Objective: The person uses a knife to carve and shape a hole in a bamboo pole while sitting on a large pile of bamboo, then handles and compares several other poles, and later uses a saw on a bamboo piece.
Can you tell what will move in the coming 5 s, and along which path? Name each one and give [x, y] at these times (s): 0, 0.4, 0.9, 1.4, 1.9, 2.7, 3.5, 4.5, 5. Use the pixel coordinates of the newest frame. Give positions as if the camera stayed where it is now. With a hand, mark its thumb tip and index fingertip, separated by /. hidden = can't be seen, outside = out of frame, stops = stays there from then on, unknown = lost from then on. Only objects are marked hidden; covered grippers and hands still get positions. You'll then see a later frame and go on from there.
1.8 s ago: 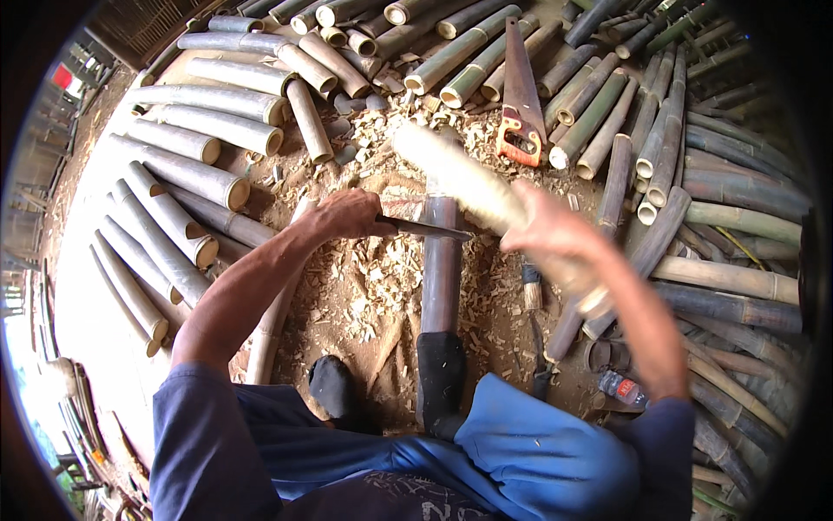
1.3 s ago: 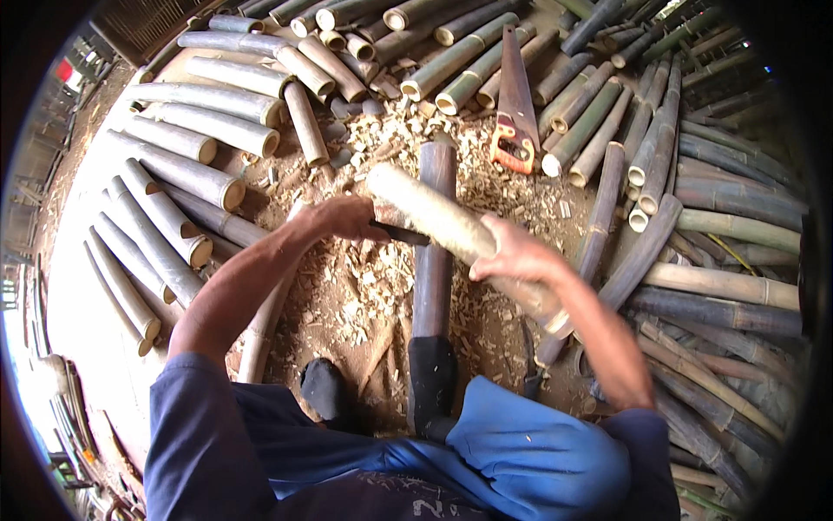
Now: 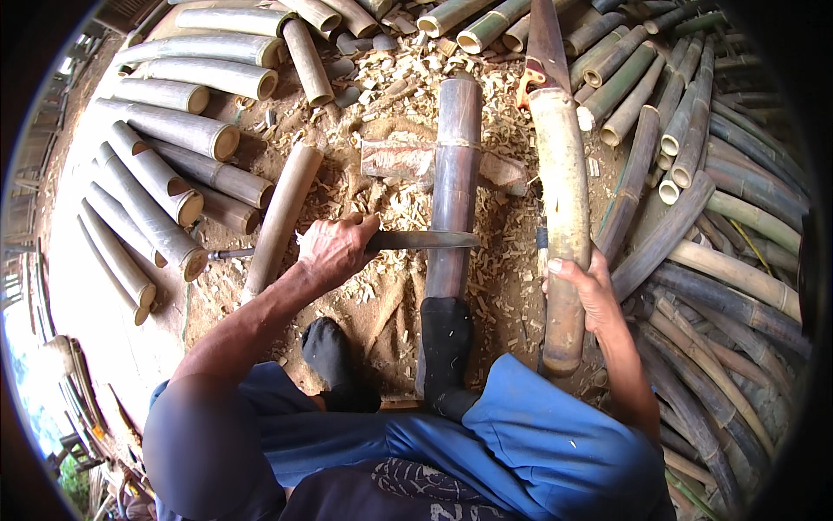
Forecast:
straight knife with dark handle: [394, 240] [392, 239] [389, 235] [387, 234] [396, 231] [386, 223] [407, 174] [399, 178] [393, 181]
pale bamboo mallet: [566, 224] [531, 227] [476, 333] [508, 249] [494, 324] [514, 226] [572, 194] [531, 203] [516, 192]
left hand: [377, 248]/[363, 234] [366, 242]/[360, 235] [357, 233]/[359, 231] [354, 236]/[358, 227] [357, 229]/[361, 223] [359, 224]/[364, 207] [404, 181]/[365, 182] [400, 191]/[369, 186] [399, 195]/[367, 197]
right hand: [555, 263]/[555, 240] [530, 282]/[548, 231] [519, 289]/[508, 264] [534, 263]/[521, 228] [513, 275]/[505, 256] [536, 236]/[523, 199] [560, 241]/[572, 201] [525, 234]/[534, 186] [509, 226]/[515, 180]

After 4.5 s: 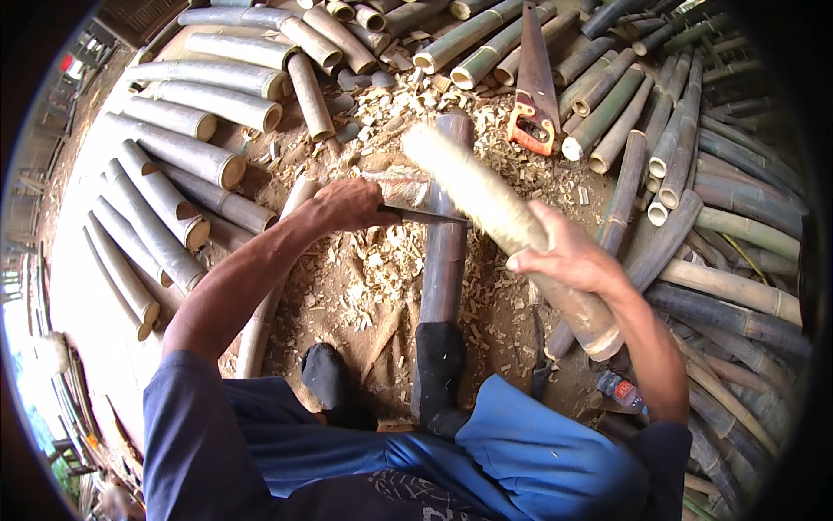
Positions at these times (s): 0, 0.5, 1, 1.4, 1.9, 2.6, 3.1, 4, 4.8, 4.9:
straight knife with dark handle: [394, 211] [388, 214] [393, 282] [389, 258] [386, 262] [385, 259] [383, 255] [380, 218] [372, 223] [374, 238]
pale bamboo mallet: [517, 234] [503, 224] [546, 220] [541, 223] [532, 228] [474, 320] [495, 265] [544, 209] [489, 247] [495, 237]
left hand: [395, 224]/[366, 219] [394, 228]/[365, 229] [380, 287]/[378, 262] [374, 259]/[362, 256] [375, 265]/[359, 259] [356, 254]/[353, 256] [358, 253]/[357, 248] [378, 227]/[355, 222] [370, 236]/[348, 229] [368, 247]/[355, 228]
right hand: [511, 264]/[520, 217] [496, 257]/[503, 213] [538, 255]/[544, 215] [533, 259]/[538, 220] [522, 263]/[531, 223] [515, 308]/[488, 274] [517, 285]/[497, 245] [532, 250]/[547, 203] [492, 278]/[499, 236] [499, 274]/[510, 221]

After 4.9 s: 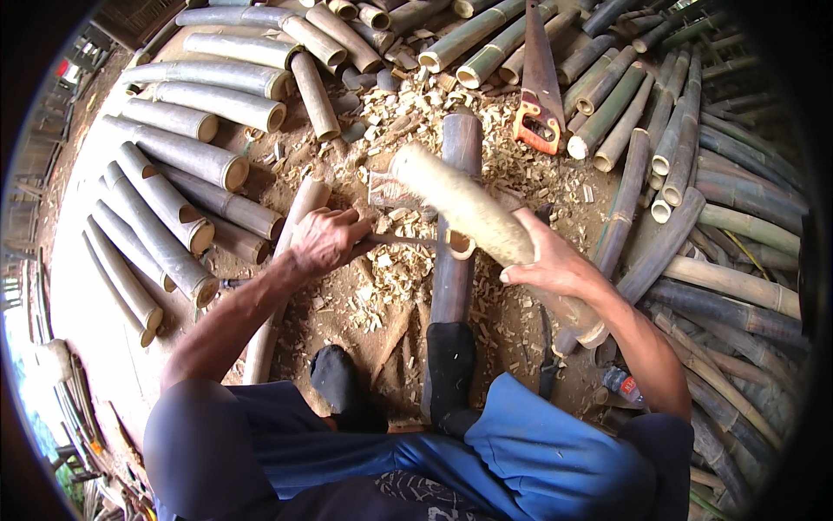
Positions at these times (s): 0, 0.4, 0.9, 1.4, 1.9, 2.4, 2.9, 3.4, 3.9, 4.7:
straight knife with dark handle: [384, 240] [380, 257] [378, 255] [375, 243] [416, 223] [415, 222] [409, 225] [407, 257] [409, 256] [359, 147]
pale bamboo mallet: [505, 237] [494, 246] [485, 282] [492, 252] [560, 237] [551, 286] [562, 270] [546, 279] [567, 293] [513, 332]
left hand: [379, 249]/[365, 230] [363, 258]/[356, 255] [350, 254]/[351, 251] [361, 242]/[358, 242] [412, 231]/[390, 229] [411, 232]/[386, 231] [406, 235]/[385, 235] [395, 262]/[404, 232] [387, 260]/[397, 232] [361, 166]/[342, 131]
right hand: [511, 274]/[520, 221] [511, 288]/[511, 228] [515, 290]/[481, 253] [505, 260]/[483, 225] [550, 269]/[569, 228] [546, 318]/[563, 276] [550, 321]/[577, 272] [551, 323]/[571, 276] [584, 314]/[583, 268] [504, 374]/[530, 354]

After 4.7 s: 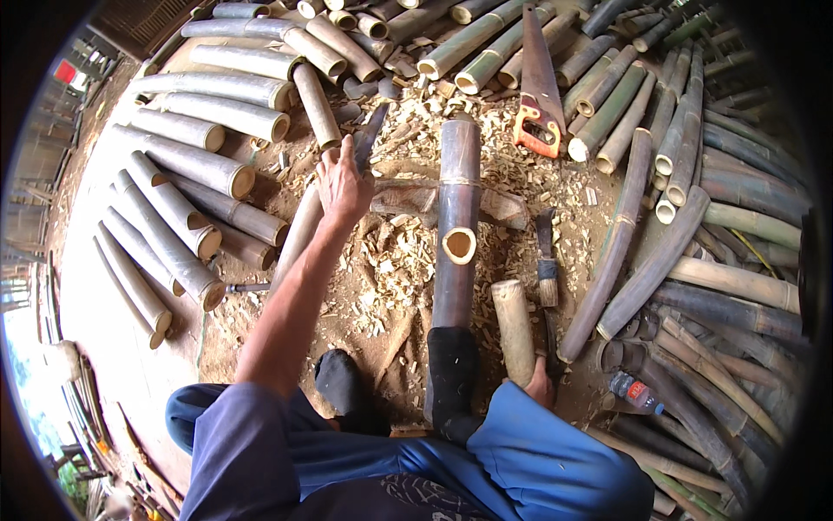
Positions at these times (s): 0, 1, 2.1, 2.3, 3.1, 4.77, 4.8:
pale bamboo mallet: [515, 336] hidden hidden [504, 324] stops
dark bamboo pole with carved holes: [456, 262] [454, 298] [455, 257] stops
curved carving knife with wrapped handle: [547, 259] [547, 259] [530, 262] [498, 291] [509, 221] [424, 285] [424, 288]
left hand: [362, 173]/[342, 139] [465, 274]/[437, 269] [541, 335]/[574, 287] [510, 345]/[555, 297] [521, 239]/[485, 176] [380, 306]/[377, 290] [379, 317]/[376, 300]
right hand: [507, 379]/[534, 358] [549, 471]/[581, 443] [530, 271]/[523, 270] [514, 289]/[506, 286] [497, 236]/[491, 226] [451, 273]/[429, 279] [451, 274]/[430, 281]

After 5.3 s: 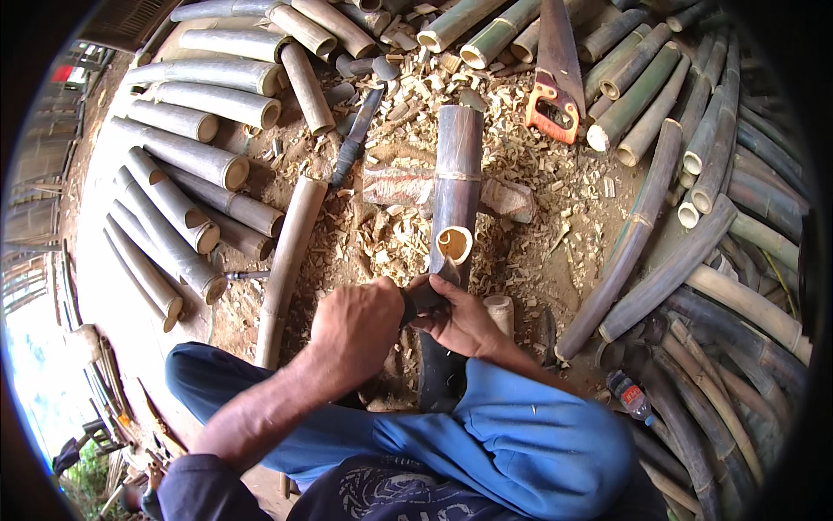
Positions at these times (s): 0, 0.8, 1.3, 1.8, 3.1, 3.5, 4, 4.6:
curved carving knife with wrapped handle: [419, 297] [400, 296] [399, 297] [407, 267] [408, 309] [397, 291] [412, 296] [453, 315]
left hand: [378, 330]/[375, 306] [402, 332]/[388, 318] [388, 327]/[372, 314] [375, 278]/[372, 267] [368, 326]/[367, 302] [372, 332]/[363, 313] [371, 320]/[365, 305] [458, 357]/[440, 338]
right hand: [438, 276]/[421, 284] [419, 259]/[411, 270] [416, 258]/[405, 262] [431, 249]/[420, 247] [439, 279]/[422, 283] [432, 268]/[418, 276] [435, 280]/[418, 282] [454, 278]/[452, 286]

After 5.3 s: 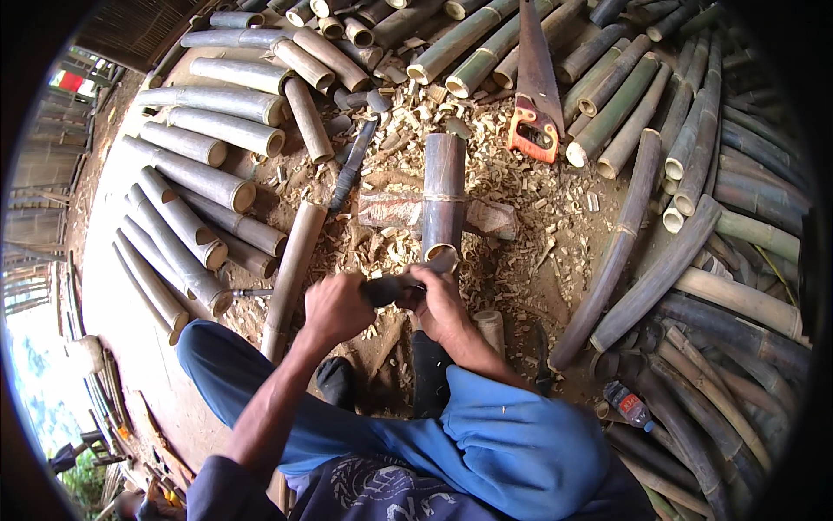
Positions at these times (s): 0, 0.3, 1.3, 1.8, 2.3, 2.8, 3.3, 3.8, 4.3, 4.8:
curved carving knife with wrapped handle: [394, 287] [410, 267] [487, 218] [520, 269] [495, 222] [514, 310] [515, 296] [503, 294] [467, 292] [545, 269]
left hand: [369, 300]/[364, 293] [384, 270]/[377, 271] [475, 248]/[462, 189] [512, 290]/[552, 252] [494, 247]/[464, 182] [505, 319]/[535, 248] [514, 309]/[523, 242] [504, 314]/[520, 257] [455, 322]/[507, 289] [298, 317]/[270, 301]
right hand: [414, 267]/[405, 269] [437, 255]/[424, 256] [476, 225]/[472, 221] [511, 269]/[513, 255] [487, 240]/[479, 229] [502, 307]/[507, 292] [511, 284]/[505, 260] [506, 288]/[500, 262] [461, 279]/[472, 276] [538, 260]/[550, 254]

